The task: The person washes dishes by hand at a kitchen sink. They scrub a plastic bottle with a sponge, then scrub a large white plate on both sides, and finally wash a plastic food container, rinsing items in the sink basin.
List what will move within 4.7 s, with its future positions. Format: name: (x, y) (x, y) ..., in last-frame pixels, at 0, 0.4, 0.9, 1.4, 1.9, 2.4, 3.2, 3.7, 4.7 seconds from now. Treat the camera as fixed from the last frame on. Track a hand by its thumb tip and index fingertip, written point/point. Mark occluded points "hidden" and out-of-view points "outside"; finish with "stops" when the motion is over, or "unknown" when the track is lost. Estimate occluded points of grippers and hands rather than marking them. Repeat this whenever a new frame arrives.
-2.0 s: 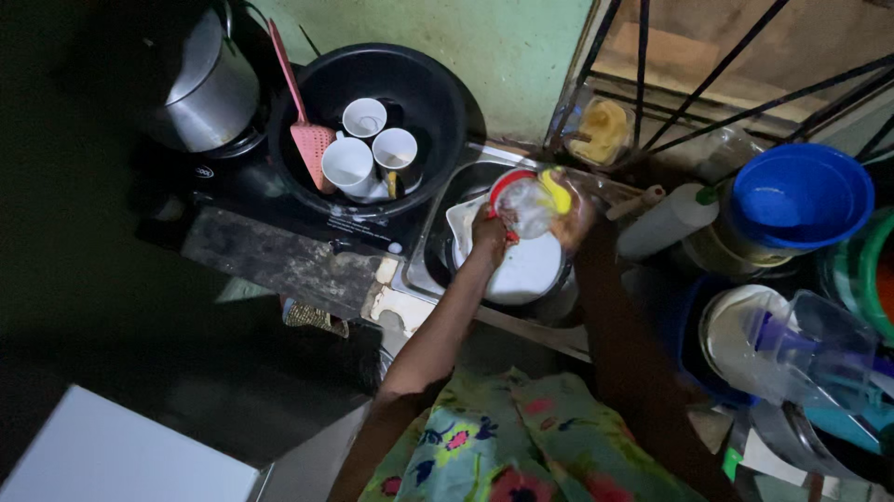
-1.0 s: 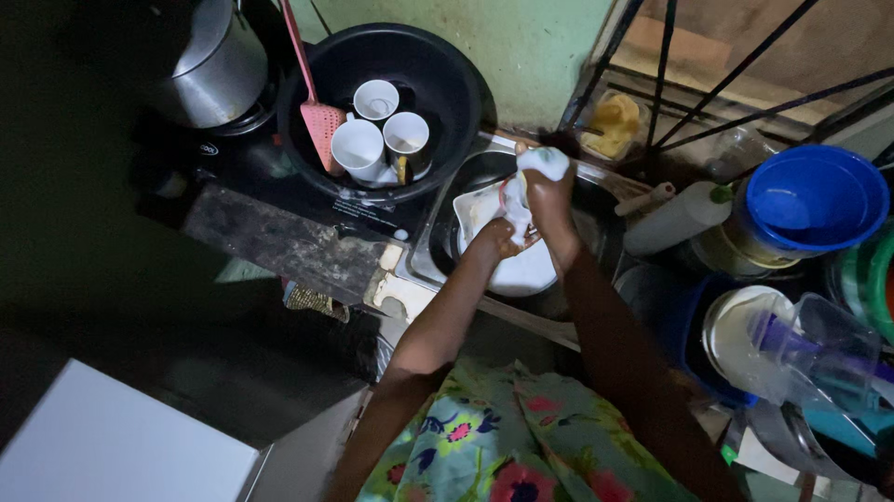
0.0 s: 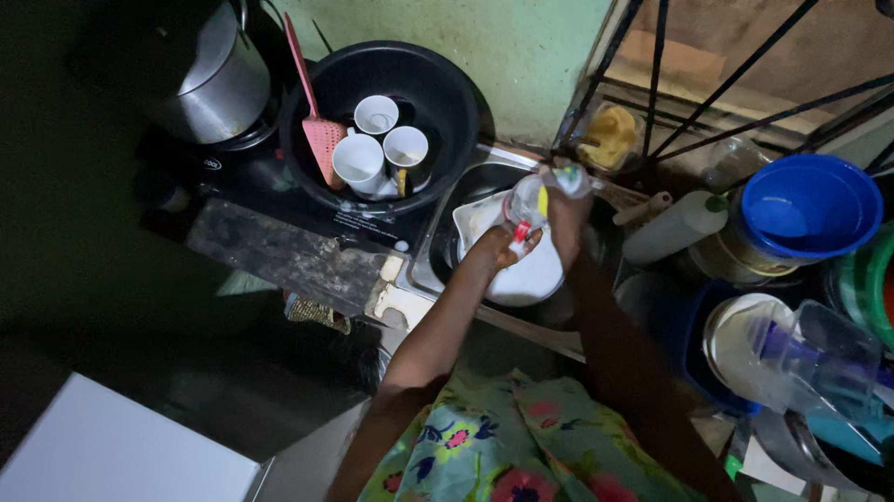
clear plastic jar with red rim and hinged lid: (527, 204) (522, 181) (526, 207) (512, 194) (517, 215) (519, 214) (521, 207) (527, 207) (525, 194)
yellow and green sponge: (562, 183) (549, 201) (562, 183) (517, 204) (537, 191) (539, 199) (578, 185) (593, 150) (521, 205)
left hand: (524, 217)/(536, 215) (538, 210)/(537, 206) (521, 206)/(513, 188) (517, 195)/(515, 184) (517, 201)/(523, 190) (513, 202)/(523, 193) (503, 185)/(523, 179) (510, 190)/(531, 187) (496, 171)/(519, 172)
right hand: (548, 175)/(557, 167) (527, 204)/(547, 191) (546, 183)/(550, 182) (499, 213)/(527, 182) (547, 167)/(538, 178) (548, 178)/(536, 177) (574, 178)/(575, 166) (574, 162)/(603, 145) (512, 217)/(509, 188)

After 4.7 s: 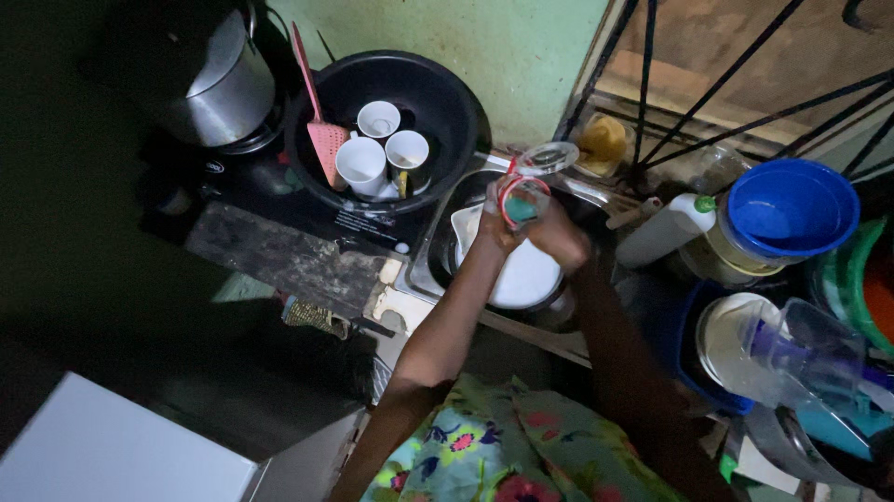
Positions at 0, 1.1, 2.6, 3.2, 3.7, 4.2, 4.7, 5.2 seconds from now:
clear plastic jar with red rim and hinged lid: (524, 199) (523, 198) (541, 197) (522, 203) (530, 211) (534, 232) (522, 228) (507, 234)
yellow and green sponge: (521, 209) (528, 211) (574, 190) (563, 175) (567, 202) (571, 240) (558, 213) (535, 214)
left hand: (495, 177)/(518, 178) (492, 174)/(512, 169) (554, 215)/(524, 158) (543, 217)/(516, 178) (525, 213)/(509, 189) (523, 211)/(535, 220) (516, 196)/(522, 209) (511, 202)/(519, 201)
right hand: (512, 221)/(509, 193) (534, 206)/(532, 193) (583, 167)/(578, 166) (548, 171)/(567, 171) (581, 201)/(586, 201) (570, 245)/(570, 239) (550, 204)/(572, 208) (524, 202)/(545, 207)

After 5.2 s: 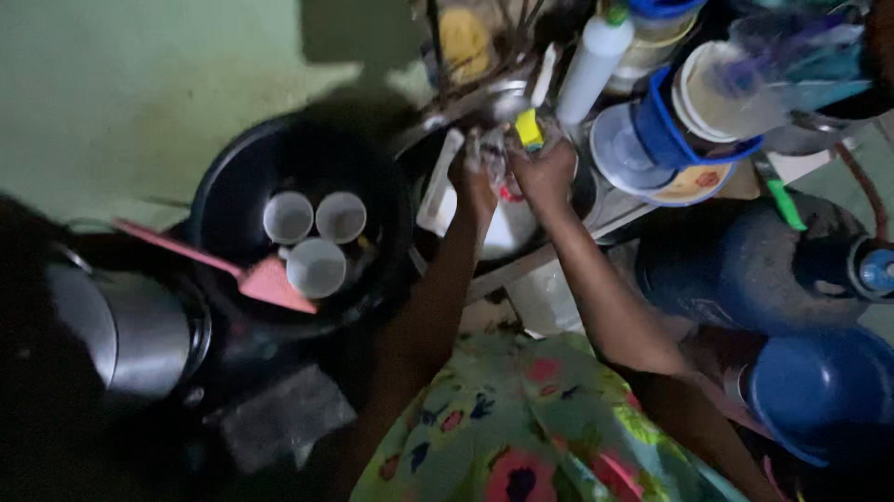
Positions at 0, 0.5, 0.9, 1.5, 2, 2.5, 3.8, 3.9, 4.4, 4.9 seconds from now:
clear plastic jar with red rim and hinged lid: (499, 162) (512, 148) (509, 156) (510, 138) (507, 141) (504, 132) (509, 163) (509, 173) (507, 164) (494, 152)
yellow and green sponge: (529, 130) (544, 100) (537, 109) (542, 130) (540, 149) (538, 136) (533, 147) (530, 150) (544, 119) (489, 149)
left hand: (479, 132)/(481, 124) (481, 123)/(483, 126) (478, 127)/(485, 124) (484, 128)/(499, 116) (477, 127)/(484, 116) (505, 125)/(488, 108) (478, 169)/(466, 158) (478, 164)/(466, 152) (473, 147)/(478, 143) (469, 134)/(474, 126)
right hand: (512, 128)/(531, 115) (521, 107)/(537, 105) (514, 116)/(526, 119) (536, 88)/(527, 94) (543, 110)/(529, 115) (539, 114)/(532, 118) (528, 154)/(545, 149) (525, 157)/(542, 150) (547, 107)/(556, 95) (506, 163)/(505, 138)

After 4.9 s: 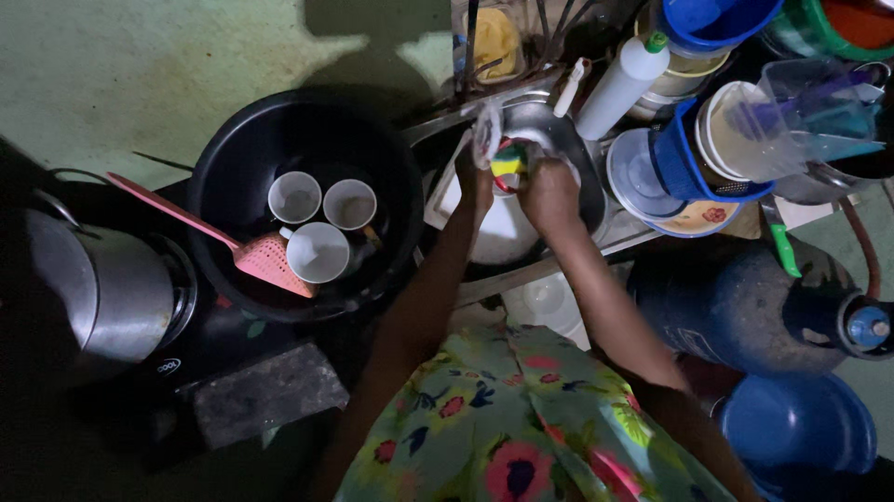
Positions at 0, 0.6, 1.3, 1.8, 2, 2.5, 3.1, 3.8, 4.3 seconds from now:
clear plastic jar with red rim and hinged lid: (508, 165) (503, 176) (522, 157) (521, 141) (510, 150) (508, 145) (514, 142) (517, 167) (491, 201)
yellow and green sponge: (507, 163) (506, 180) (532, 153) (530, 135) (538, 117) (527, 151) (548, 148) (543, 147) (514, 171)
left hand: (485, 143)/(490, 135) (489, 142)/(496, 141) (489, 119)/(500, 121) (465, 120)/(484, 120) (469, 126)/(483, 128) (489, 142)/(497, 139) (489, 146)/(489, 142) (489, 191)/(491, 172) (449, 191)/(455, 196)
right hand: (523, 179)/(524, 154) (518, 176)/(525, 164) (547, 148)/(548, 133) (536, 145)/(537, 148) (550, 139)/(558, 123) (514, 188)/(552, 145) (571, 134)/(545, 129) (547, 135)/(539, 130) (519, 187)/(526, 140)

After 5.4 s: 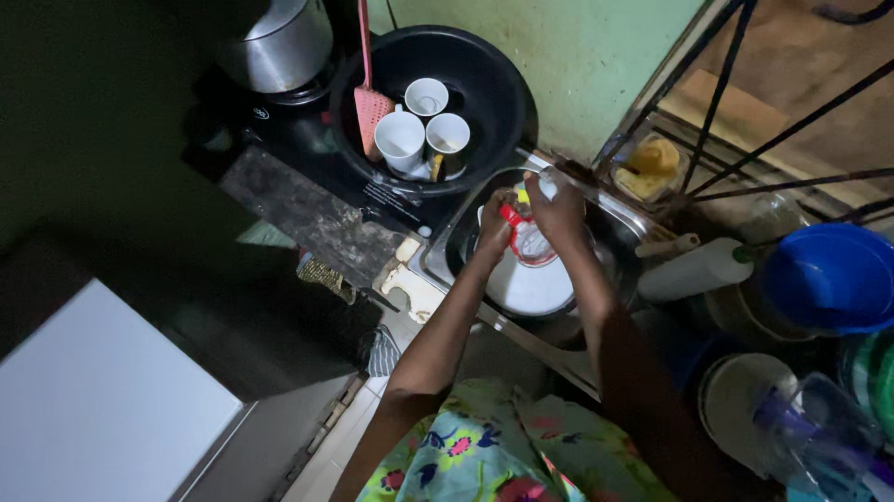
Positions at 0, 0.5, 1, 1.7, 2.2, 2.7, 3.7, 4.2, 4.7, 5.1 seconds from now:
clear plastic jar with red rim and hinged lid: (532, 234) (513, 195) (521, 183) (528, 188) (529, 189) (542, 205) (494, 151) (398, 64) (375, 40) (376, 26)
yellow and green sponge: (531, 191) (542, 193) (554, 191) (567, 184) (570, 177) (556, 170) (519, 122) (426, 43) (402, 22) (412, 40)
left hand: (517, 200)/(517, 197) (500, 188)/(526, 178) (551, 209)/(561, 206) (542, 221)/(548, 218) (545, 222)/(547, 217) (537, 225)/(543, 222) (439, 145)/(440, 132) (353, 58)/(361, 51) (360, 39)/(354, 33) (369, 49)/(361, 37)
right hand: (526, 177)/(537, 182) (554, 175)/(550, 171) (551, 184)/(567, 176) (564, 176)/(584, 175) (560, 169)/(566, 168) (559, 157)/(548, 171) (501, 141)/(511, 123) (407, 61)/(420, 45) (392, 42)/(395, 27) (390, 44)/(395, 36)

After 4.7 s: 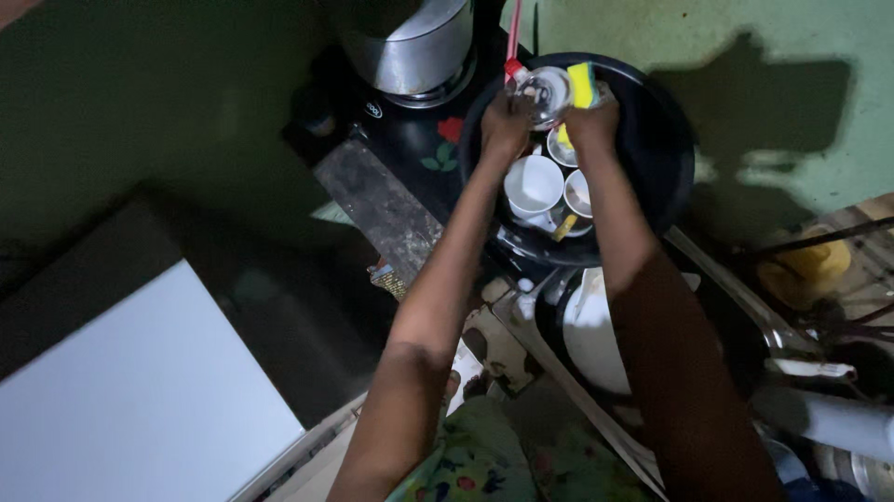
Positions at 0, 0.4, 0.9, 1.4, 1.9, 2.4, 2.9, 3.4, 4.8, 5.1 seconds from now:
clear plastic jar with red rim and hinged lid: (541, 95) (550, 87) (560, 129) stops
yellow and green sponge: (581, 88) (590, 114) (631, 211) (683, 350) (642, 376) (643, 351) (662, 335) (683, 292) (733, 280) (741, 288)
white square floral plate: (608, 304) (608, 304) (608, 304) (608, 304) (668, 329) (688, 322) (661, 313) (714, 309) (702, 259) (708, 267)
left hand: (529, 97)/(522, 88) (541, 116)/(534, 100) (619, 213)/(612, 187) (645, 312)/(655, 292) (621, 327)/(626, 310) (634, 341)/(662, 306) (606, 319)/(600, 311) (635, 298)/(630, 301) (632, 291)/(633, 284) (635, 292)/(636, 289)
right hand: (564, 106)/(571, 91) (565, 114)/(572, 104) (652, 184)/(622, 179) (705, 337)/(693, 333) (626, 368)/(627, 368) (650, 364)/(653, 358) (666, 346)/(672, 331) (665, 339)/(661, 302) (700, 309)/(706, 286) (702, 313)/(715, 290)

